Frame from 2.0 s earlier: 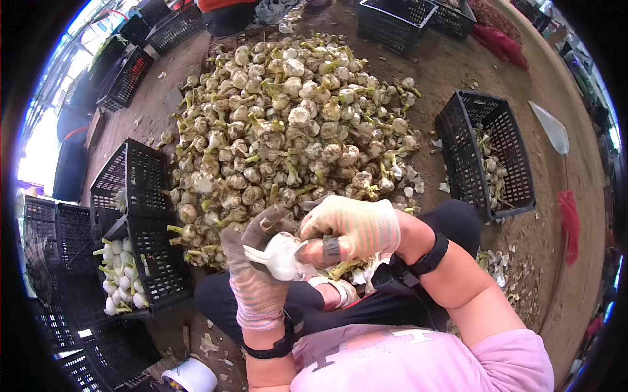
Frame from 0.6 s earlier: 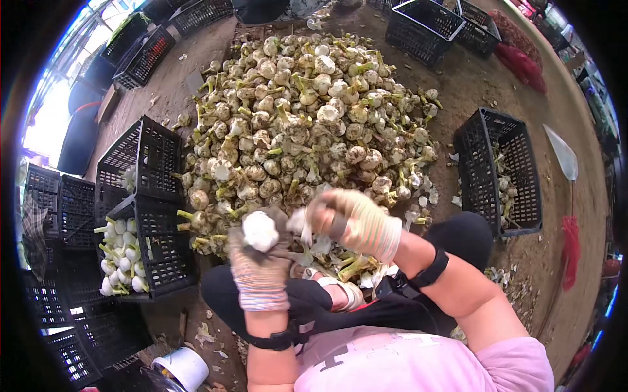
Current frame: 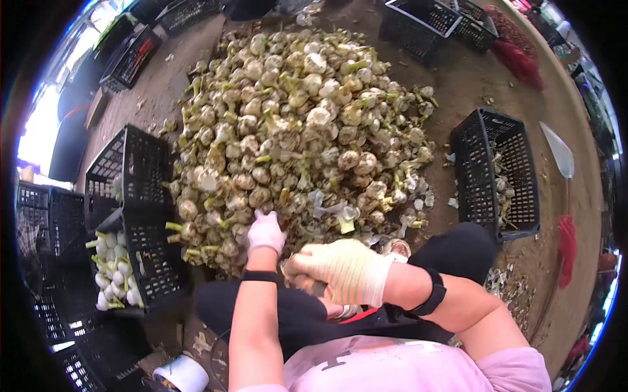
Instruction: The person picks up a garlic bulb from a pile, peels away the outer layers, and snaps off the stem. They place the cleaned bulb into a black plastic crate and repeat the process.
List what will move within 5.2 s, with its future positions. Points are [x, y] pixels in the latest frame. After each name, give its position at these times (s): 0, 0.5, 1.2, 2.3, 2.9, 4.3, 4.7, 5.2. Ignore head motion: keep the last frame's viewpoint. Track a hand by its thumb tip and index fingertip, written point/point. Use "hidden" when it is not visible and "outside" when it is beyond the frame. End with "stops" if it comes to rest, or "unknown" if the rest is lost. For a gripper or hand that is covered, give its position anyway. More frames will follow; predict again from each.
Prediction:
garlic bulb: hidden [284, 208] [322, 280] [301, 302] [296, 270] [266, 317] [278, 312] [306, 300]
left hand: [276, 224]/[272, 214] [280, 214]/[280, 202] [346, 288]/[327, 299] [316, 330]/[270, 288] [278, 290]/[268, 252] [239, 324]/[240, 260] [280, 329]/[248, 278] [309, 312]/[300, 288]
right hand: [318, 288]/[298, 275] [316, 258]/[308, 253] [342, 274]/[333, 261] [328, 282]/[309, 269] [339, 255]/[310, 249] [328, 272]/[296, 260] [324, 311]/[316, 289] [326, 310]/[322, 283]

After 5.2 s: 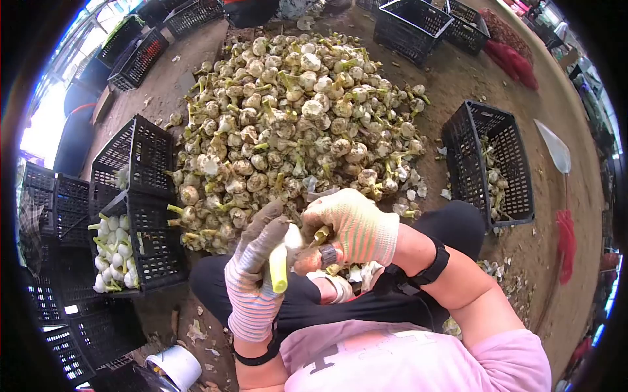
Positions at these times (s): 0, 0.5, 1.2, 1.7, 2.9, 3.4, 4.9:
garlic bulb: [287, 245] [281, 252] [284, 259] [263, 264] hidden hidden hidden
left hand: [289, 255]/[281, 226] [273, 266]/[269, 233] [286, 266]/[283, 237] [245, 281]/[255, 245] [174, 185]/[183, 176] [256, 186]/[257, 172] [312, 249]/[263, 207]
right hand: [307, 260]/[305, 234] [309, 263]/[305, 249] [306, 268]/[310, 261] [299, 252]/[299, 253] [297, 273]/[303, 258] [317, 247]/[294, 230] [304, 213]/[289, 202]

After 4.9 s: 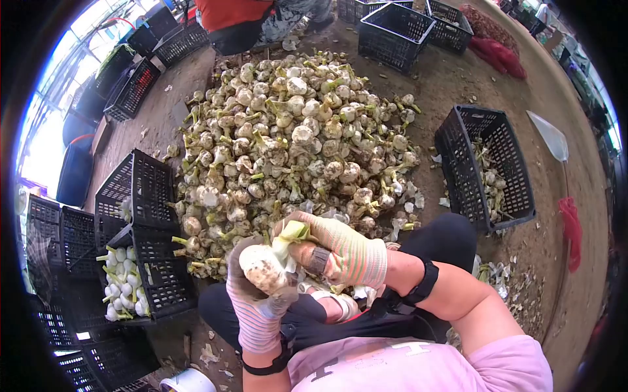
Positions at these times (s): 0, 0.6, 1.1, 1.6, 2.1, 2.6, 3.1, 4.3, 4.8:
garlic bulb: [263, 267] [264, 261] [273, 293] [253, 278] [266, 265] [243, 272] [132, 298] hidden hidden
garlic bulb: hidden hidden hidden hidden hidden hidden hidden [296, 256] [265, 259]
left hand: [303, 281]/[256, 244] [261, 261]/[258, 233] [252, 287]/[269, 248] [232, 284]/[227, 245] [249, 283]/[253, 250] [231, 295]/[221, 280] [138, 315]/[131, 287] [309, 270]/[286, 229] [226, 248]/[273, 232]
right hand: [292, 250]/[278, 240] [276, 264]/[273, 269] [311, 194]/[302, 189] [275, 276]/[265, 250] [290, 221]/[288, 204] [269, 281]/[254, 254] [293, 280]/[279, 262] [291, 228]/[288, 228] [303, 249]/[285, 249]

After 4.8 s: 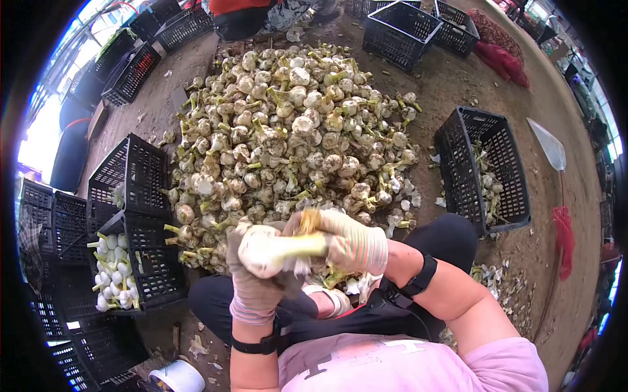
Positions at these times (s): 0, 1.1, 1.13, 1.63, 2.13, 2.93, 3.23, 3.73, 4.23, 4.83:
garlic bulb: [263, 251] [263, 271] [264, 272] [264, 255] [266, 295] [271, 300] [240, 289] [222, 271] [121, 276] [236, 253]
left hand: [222, 238]/[272, 223] [220, 277]/[275, 254] [213, 271]/[277, 257] [241, 248]/[252, 226] [239, 283]/[246, 232] [239, 288]/[266, 237] [209, 268]/[231, 229] [205, 269]/[223, 241] [118, 274]/[122, 252] [205, 259]/[240, 239]
right hand: [304, 242]/[285, 241] [294, 248]/[274, 241] [296, 251]/[275, 244] [285, 255]/[270, 252] [293, 237]/[285, 215] [303, 300]/[317, 298] [287, 291]/[282, 261] [293, 288]/[279, 281] [295, 287]/[295, 279] [287, 275]/[271, 254]

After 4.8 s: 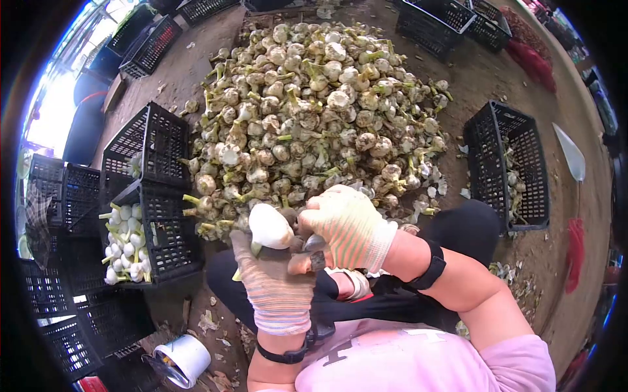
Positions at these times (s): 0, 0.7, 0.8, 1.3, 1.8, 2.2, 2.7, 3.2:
garlic bulb: [270, 226] [242, 240] [162, 250] hidden hidden hidden hidden hidden
garlic bulb: hidden hidden hidden hidden [331, 173] [346, 221] [344, 230] [334, 240]
left hand: [235, 232]/[276, 211] [213, 239]/[239, 218] [144, 260]/[156, 224] [314, 192]/[309, 177] [343, 191]/[324, 159] [344, 236]/[337, 192] [352, 242]/[337, 201] [346, 247]/[323, 211]
right hand: [322, 254]/[308, 230] [349, 222]/[341, 215] [359, 219]/[353, 209] [356, 222]/[341, 207] [348, 175]/[354, 149] [360, 191]/[347, 180] [360, 199]/[346, 192] [350, 202]/[333, 197]

